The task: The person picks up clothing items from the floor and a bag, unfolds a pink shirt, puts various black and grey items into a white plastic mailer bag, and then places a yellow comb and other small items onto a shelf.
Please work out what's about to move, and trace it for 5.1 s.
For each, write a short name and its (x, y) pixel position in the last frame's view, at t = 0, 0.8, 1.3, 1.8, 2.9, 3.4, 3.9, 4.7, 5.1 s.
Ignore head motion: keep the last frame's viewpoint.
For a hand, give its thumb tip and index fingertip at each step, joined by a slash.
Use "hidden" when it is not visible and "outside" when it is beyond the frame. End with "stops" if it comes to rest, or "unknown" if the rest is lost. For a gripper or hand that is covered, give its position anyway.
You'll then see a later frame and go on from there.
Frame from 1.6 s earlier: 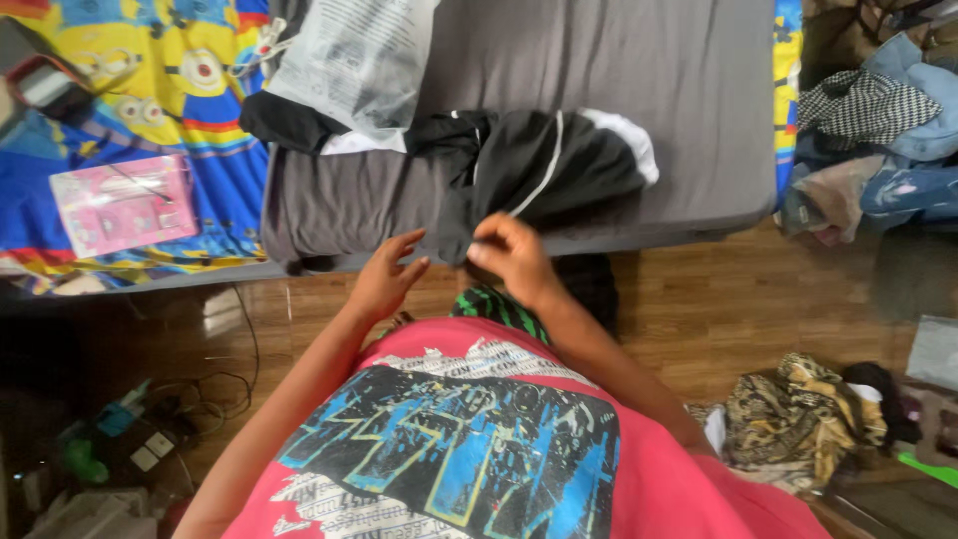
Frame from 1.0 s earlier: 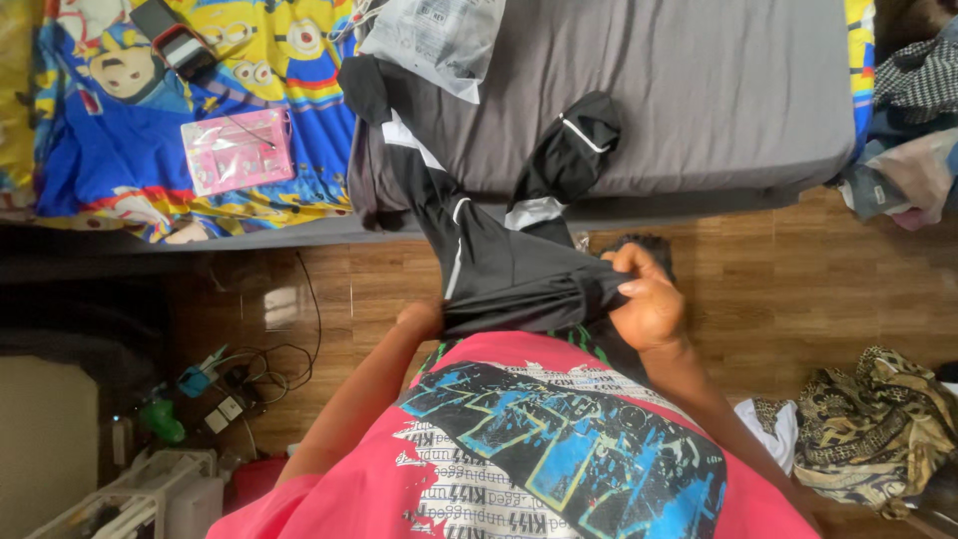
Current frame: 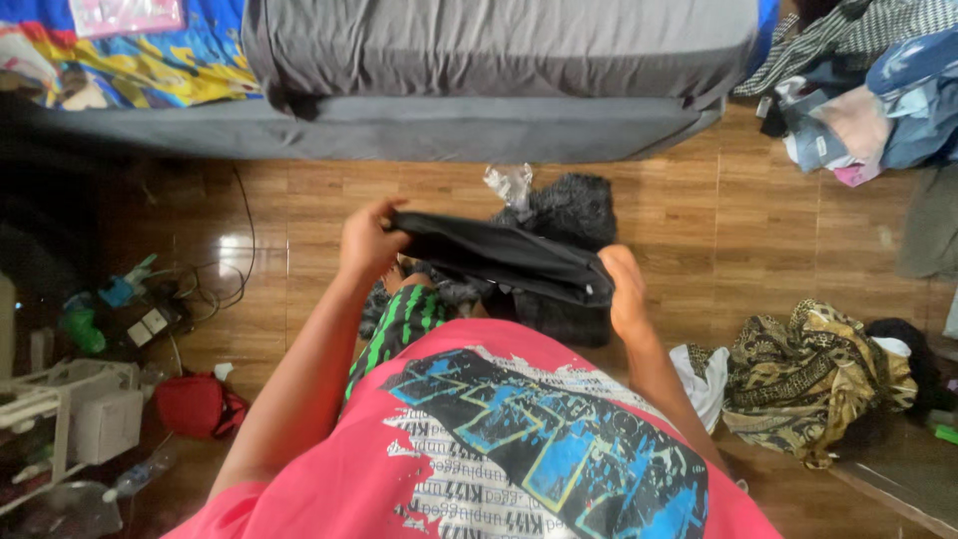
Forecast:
black leggings with white panels: (501, 259) (488, 234) (507, 232) (484, 231) (516, 209) (505, 176) (360, 177) (372, 20) outside
left hand: (401, 237)/(402, 203) (340, 233)/(341, 209) (358, 158)/(361, 163) (481, 221)/(472, 184) (435, 142)/(456, 148) (409, 172)/(448, 187) (353, 153)/(373, 163) (296, 48)/(351, 63) outside
right hand: (607, 258)/(599, 261) (632, 225)/(631, 200) (685, 217)/(687, 188) (521, 215)/(511, 156) (558, 215)/(548, 171) (572, 151)/(555, 143) (391, 190)/(394, 126) outside (453, 16)/outside

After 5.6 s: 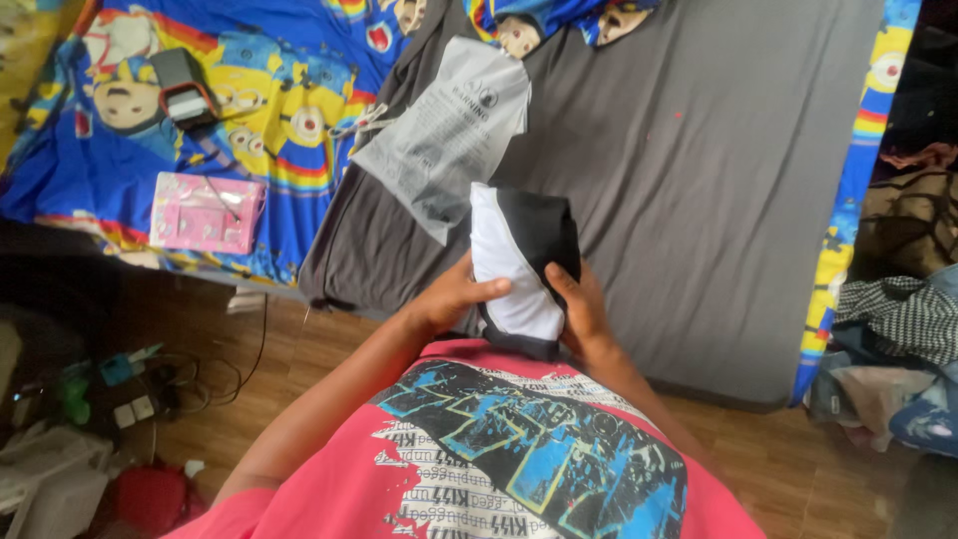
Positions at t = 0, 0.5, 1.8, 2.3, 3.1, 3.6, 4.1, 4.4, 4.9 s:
black leggings with white panels: (524, 266) (566, 175) (494, 194) (459, 169) (563, 251) (634, 405) outside outside outside
frosted white plastic zip bag: (446, 135) (446, 135) (444, 183) (468, 216) (537, 274) (593, 433) outside outside outside
left hand: (505, 281)/(510, 235) (533, 127)/(518, 113) (484, 193)/(480, 128) (442, 186)/(406, 150) (461, 256)/(458, 236) (569, 367)/(583, 325) (738, 529)/(749, 512) outside outside
right hand: (554, 266)/(545, 237) (595, 164)/(578, 163) (486, 135)/(485, 133) (500, 207)/(502, 199) (578, 303)/(583, 296) (690, 527)/(677, 509) outside outside outside

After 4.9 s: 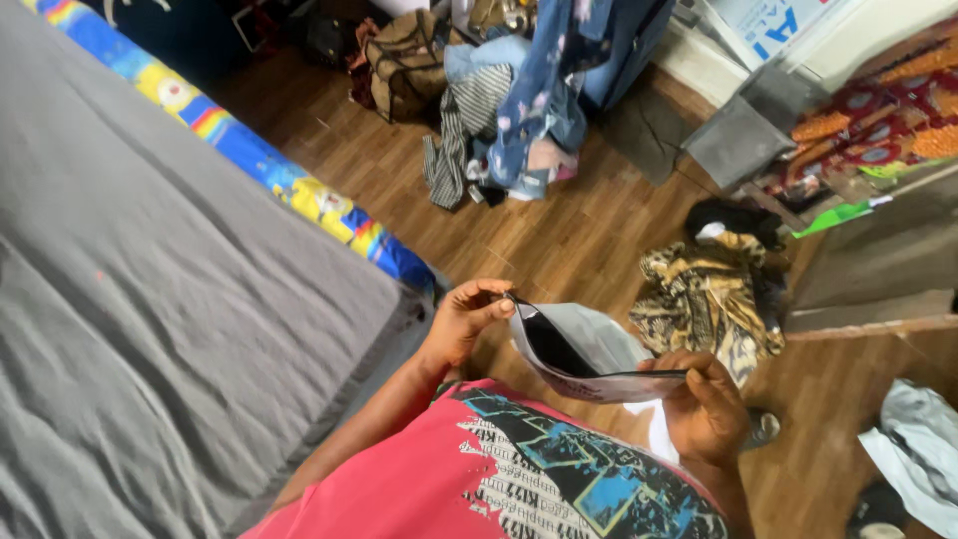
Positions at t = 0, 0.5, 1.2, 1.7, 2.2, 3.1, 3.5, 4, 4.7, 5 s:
frosted white plastic zip bag: (587, 356) (411, 220) (468, 56) outside outside outside outside outside hidden hidden
left hand: (500, 308)/(499, 293) (490, 238)/(490, 211) (403, 75)/(381, 51) outside outside outside outside outside (210, 69)/(211, 75) (163, 115)/(161, 120)
right hand: (698, 376)/(680, 367) (521, 250)/(522, 222) (513, 32)/(511, 20) (425, 20)/outside outside outside outside outside outside (232, 65)/(224, 67)

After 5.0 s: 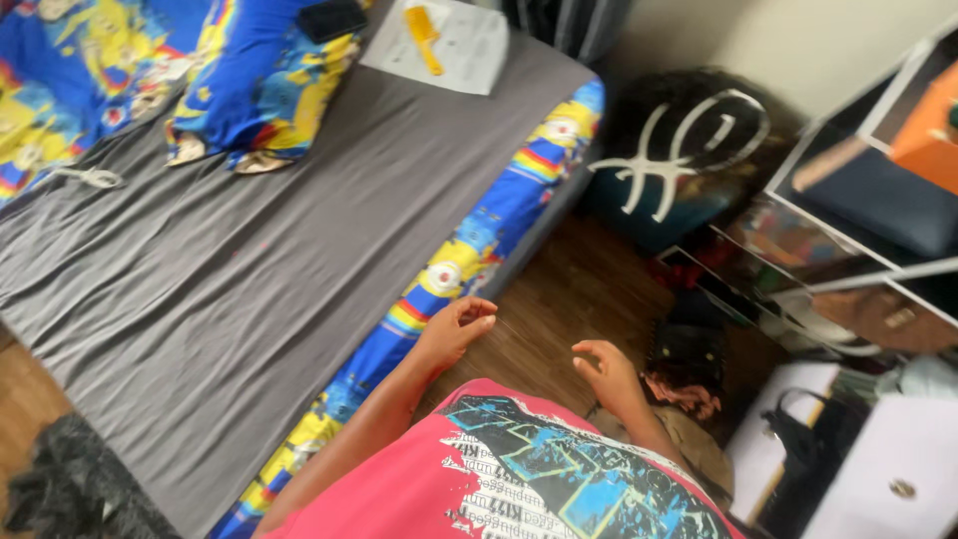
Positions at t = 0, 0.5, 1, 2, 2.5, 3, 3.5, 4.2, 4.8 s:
yellow wide-tooth comb: (424, 37) (424, 37) (424, 37) (424, 37) (416, 3) (354, 160) (386, 218) (281, 507) outside
left hand: (490, 325)/(492, 314) (440, 260)/(441, 253) (429, 186)/(427, 189) (311, 91)/(312, 96) (319, 87)/(322, 93) (326, 144)/(300, 170) (383, 257)/(379, 261) outside outside
right hand: (579, 365)/(578, 351) (551, 260)/(549, 253) (504, 119)/(499, 118) (407, 40)/(421, 8) (408, 29)/(419, 11) (397, 111)/(399, 122) (354, 150)/(358, 154) (264, 524)/outside outside

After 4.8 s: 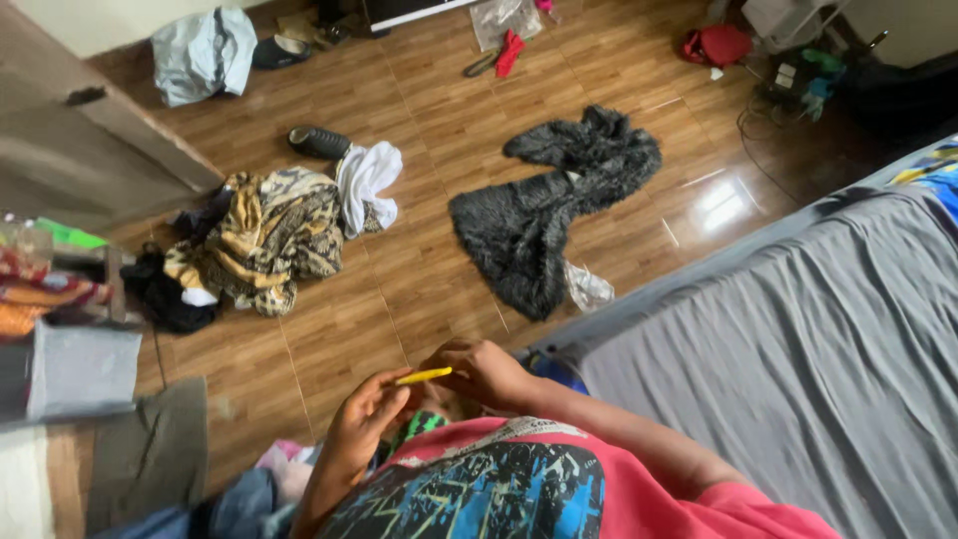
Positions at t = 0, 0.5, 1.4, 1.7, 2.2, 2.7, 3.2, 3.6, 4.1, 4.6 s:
yellow wide-tooth comb: (424, 376) (426, 200) (639, 1) outside outside outside outside outside outside outside
left hand: (399, 394)/(410, 377) (332, 213)/(339, 210) outside/(543, 0) outside outside outside outside outside outside outside
right hand: (442, 388)/(427, 371) (434, 177)/(426, 159) outside outside outside outside outside outside outside outside

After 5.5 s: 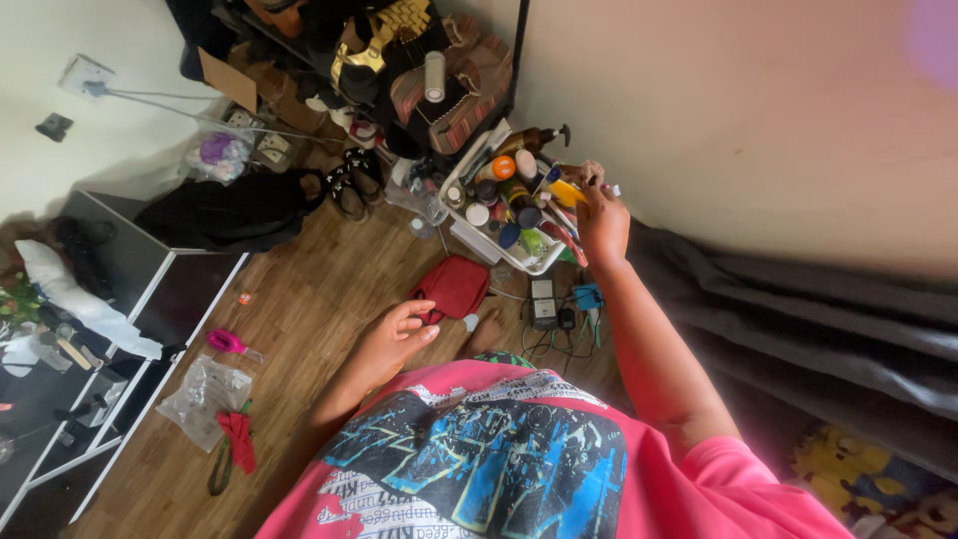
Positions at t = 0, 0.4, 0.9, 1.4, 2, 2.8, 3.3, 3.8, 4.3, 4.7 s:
yellow wide-tooth comb: (567, 193) (579, 187) (601, 155) (601, 155) (601, 155) hidden hidden hidden hidden hidden
black power bank with orange trim: outside outside outside outside outside outside outside outside (880, 507) outside
left hand: (434, 330)/(431, 306) (441, 331)/(439, 307) (429, 349)/(434, 320) (431, 394)/(444, 370) outside outside outside outside outside outside
right hand: (583, 202)/(583, 194) (594, 201)/(601, 180) (614, 330)/(623, 317) (571, 454)/(575, 443) outside outside outside outside outside outside

